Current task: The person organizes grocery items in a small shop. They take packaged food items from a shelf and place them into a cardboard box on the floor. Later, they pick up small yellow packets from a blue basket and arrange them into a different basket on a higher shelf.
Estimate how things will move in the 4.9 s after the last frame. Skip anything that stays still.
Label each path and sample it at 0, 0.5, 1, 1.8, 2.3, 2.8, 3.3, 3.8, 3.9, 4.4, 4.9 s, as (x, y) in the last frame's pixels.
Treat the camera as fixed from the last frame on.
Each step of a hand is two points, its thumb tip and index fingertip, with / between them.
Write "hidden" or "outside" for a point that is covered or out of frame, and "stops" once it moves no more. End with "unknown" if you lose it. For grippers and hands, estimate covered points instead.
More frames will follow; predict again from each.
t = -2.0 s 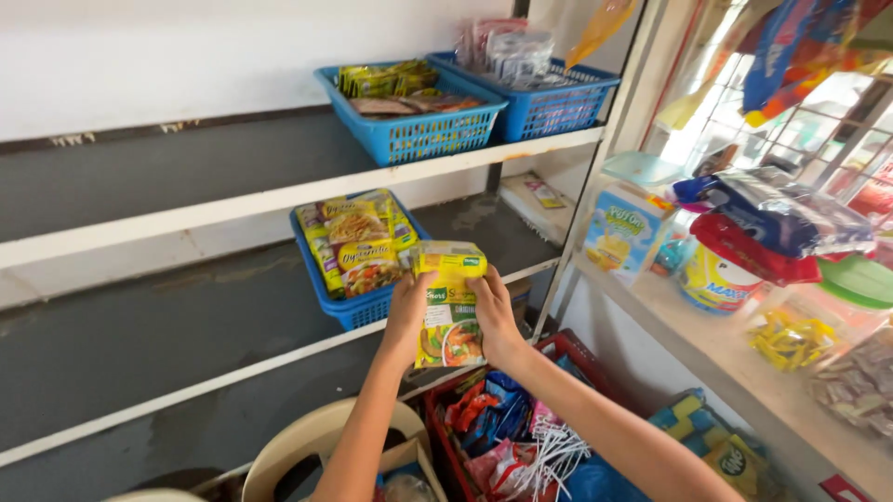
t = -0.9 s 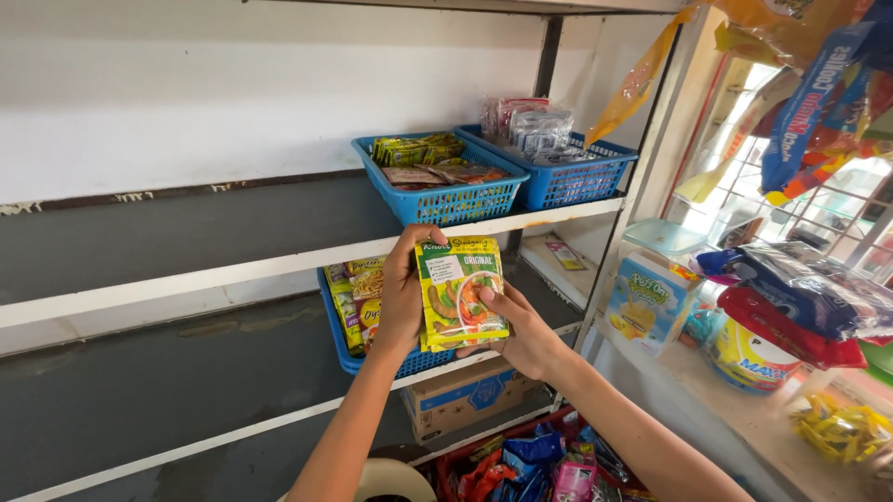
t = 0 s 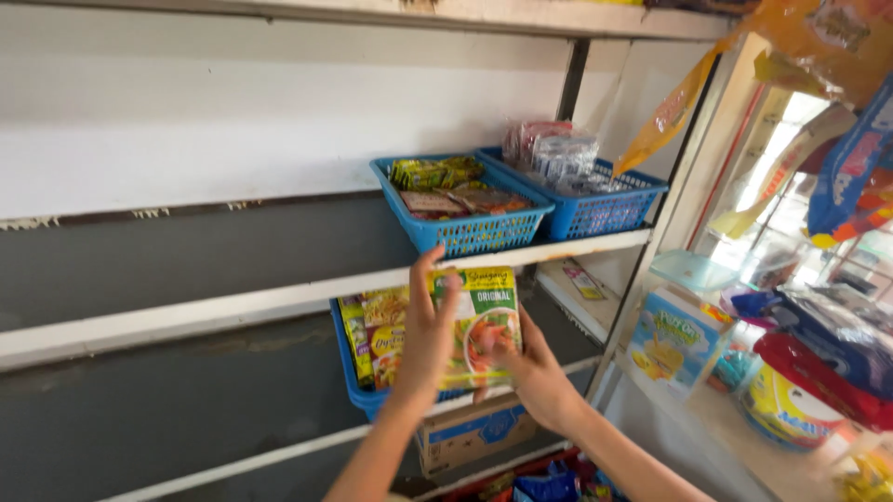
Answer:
green and yellow Knorr Original packets: (479, 325) (419, 163) (398, 177) (387, 184) (374, 174) (377, 186) stops
left hand: (437, 273)/(440, 246) (398, 225)/(387, 204) (416, 237)/(403, 222) (415, 239)/(399, 220) (414, 237)/(399, 218) (417, 241)/(401, 220) (419, 238)/(403, 220) (411, 259)/(406, 233) (411, 283)/(410, 258) (381, 368)/(373, 344) (379, 358)/(360, 347)
right hand: (497, 333)/(494, 300) (431, 176)/(445, 157) (397, 175)/(407, 157) (396, 195)/(385, 154) (359, 175)/(381, 153) (432, 201)/(415, 178) (428, 214)/(408, 175) (431, 199)/(415, 167) (436, 215)/(424, 187) (428, 347)/(418, 341) (409, 343)/(422, 335)

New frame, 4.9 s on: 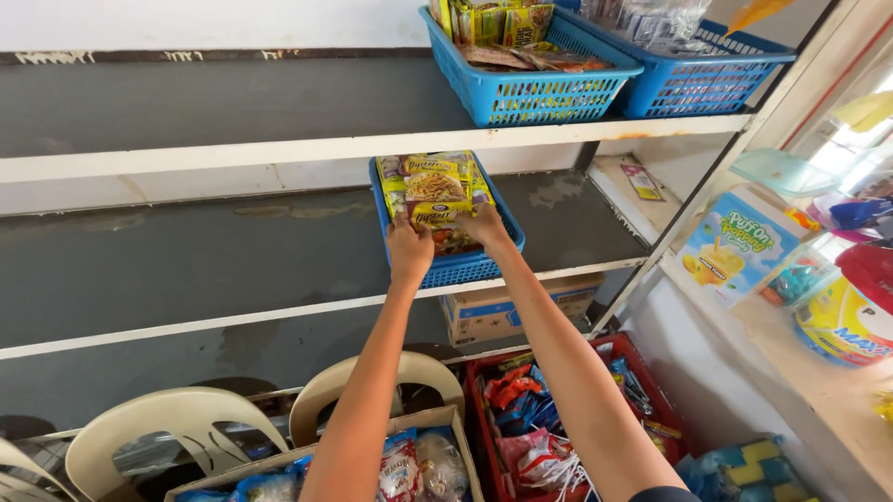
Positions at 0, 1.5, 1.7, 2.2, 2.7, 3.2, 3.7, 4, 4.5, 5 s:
yellow oyster sauce packets: (441, 212) (460, 208) (474, 210) (475, 225) (482, 233) (507, 201) (536, 145) (535, 117) (542, 77) (592, 8)
left hand: (423, 225)/(405, 212) (436, 202)/(434, 179) (445, 219)/(426, 191) (442, 231)/(463, 221) (455, 227)/(453, 209) (492, 175)/(476, 152) (486, 103)/(503, 104) (473, 79)/(506, 71) (484, 31)/(510, 40) (491, 2)/(496, 10)
right hand: (453, 216)/(467, 210) (473, 209)/(494, 185) (491, 206)/(518, 180) (497, 208)/(522, 176) (572, 232)/(553, 231) (542, 170)/(523, 158) (587, 99)/(566, 108) (582, 70)/(573, 69) (561, 56)/(568, 28) (587, 28)/outside

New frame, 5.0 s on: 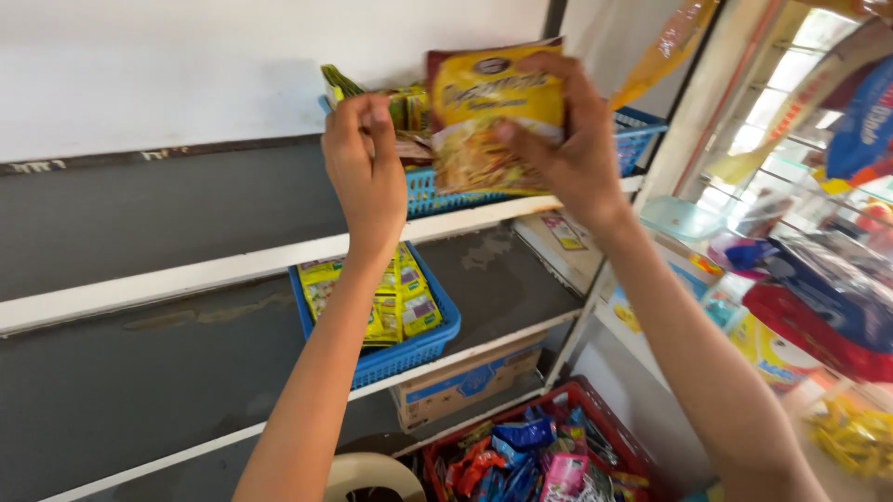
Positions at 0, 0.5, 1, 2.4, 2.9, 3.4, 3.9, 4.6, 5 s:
yellow oyster sauce packets: (495, 120) (478, 52) (417, 118) (406, 137) stops
yellow and purple Knorr Gabi packet strips: (349, 300) (349, 300) (349, 300) (349, 300) (332, 304) (327, 320) (332, 345) (338, 359) (306, 346)
left hand: (378, 108)/(388, 113) (375, 154)/(372, 149) (391, 160)/(380, 161) (324, 326)/(294, 308) (319, 321)/(324, 329) (298, 277)/(299, 275) (321, 309)/(303, 284) (335, 330)/(309, 310) (295, 286)/(293, 272)
right hand: (494, 131)/(523, 69) (482, 69)/outside (438, 122)/(409, 93) (380, 321)/(378, 313) (352, 298)/(355, 298) (373, 346)/(368, 318) (403, 312)/(398, 302) (355, 311)/(354, 288) (534, 182)/(516, 181)

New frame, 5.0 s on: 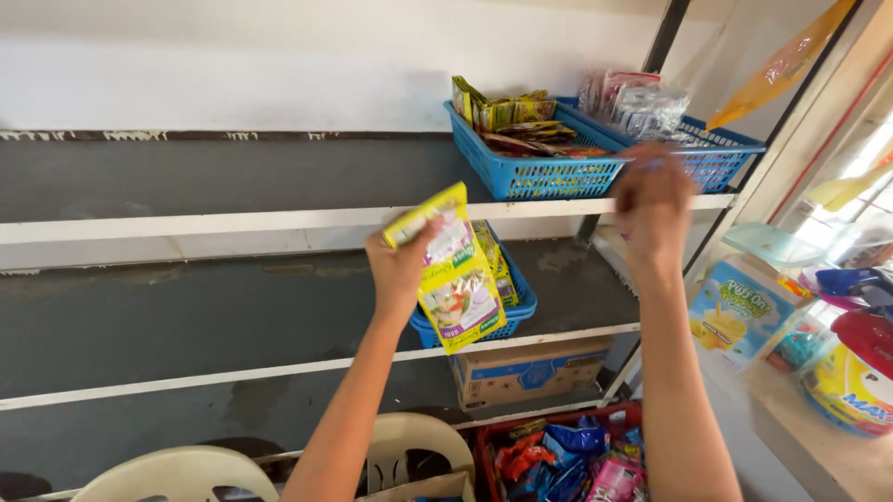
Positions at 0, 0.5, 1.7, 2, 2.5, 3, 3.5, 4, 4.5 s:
yellow and purple Knorr Gabi packet strips: (449, 271) (413, 245) (493, 284) (522, 220) (545, 142) (580, 147) (579, 78) (606, 53) (632, 54)
left hand: (442, 231)/(439, 223) (412, 163)/(409, 151) (472, 197)/(484, 209) (508, 100)/(523, 115) outside/(568, 6) (598, 12)/(603, 30) outside outside (572, 45)/outside
right hand: (645, 167)/(628, 166) (444, 314)/(445, 272) (618, 239)/(627, 171) (664, 173)/(652, 136) (608, 193)/(594, 162) outside (696, 16)/outside (628, 56)/(617, 11) (649, 37)/outside

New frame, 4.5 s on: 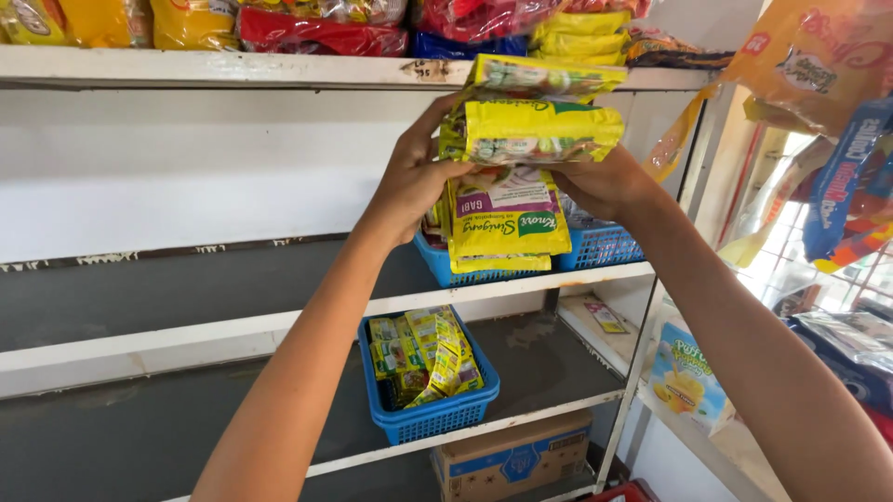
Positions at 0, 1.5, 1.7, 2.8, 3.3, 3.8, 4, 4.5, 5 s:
yellow and purple Knorr Gabi packet strips: (519, 167) (493, 158) (472, 175) (473, 202) stops
yellow Maggi Magic Sarap sachet strip: (442, 360) (442, 360) (442, 360) (442, 360) (442, 360) (442, 360) (442, 360) (455, 373) (464, 379)
left hand: (469, 166)/(471, 100) (464, 219)/(464, 213) (459, 216)/(460, 210) (466, 213)/(464, 184) (440, 226)/(443, 202) (445, 351)/(449, 336) (445, 378)/(450, 365) (443, 378)/(423, 370) (435, 373)/(430, 366)
right hand: (531, 154)/(522, 126) (505, 168)/(510, 127) (484, 192)/(474, 146) (473, 219)/(469, 185) (481, 247)/(475, 215) (472, 366)/(459, 357) (463, 383)/(459, 364) (463, 364)/(473, 359) (505, 364)/(507, 373)

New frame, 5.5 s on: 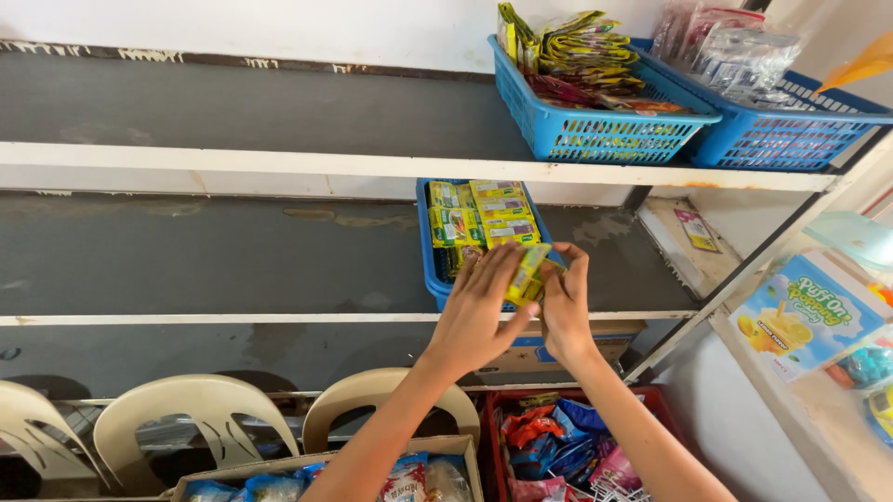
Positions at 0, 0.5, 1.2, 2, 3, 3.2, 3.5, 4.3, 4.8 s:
yellow Maggi Magic Sarap sachet strip: (527, 275) (548, 228) (622, 77) (636, 83) (637, 82) (636, 83) (637, 78) (662, 79) (662, 79)
left hand: (531, 304)/(516, 246) (553, 274)/(538, 198) (595, 76)/(587, 38) (575, 80)/(562, 87) (573, 80)/(562, 97) (573, 80)/(561, 98) (573, 85)/(561, 104) (481, 301)/(492, 281) (494, 298)/(489, 275)
right hand: (548, 266)/(554, 248) (557, 222)/(560, 177) (638, 82)/(650, 1) (641, 67)/(650, 47) (642, 92)/(644, 82) (646, 92)/(636, 76) (645, 106)/(641, 61) (546, 273)/(549, 262) (530, 282)/(555, 271)

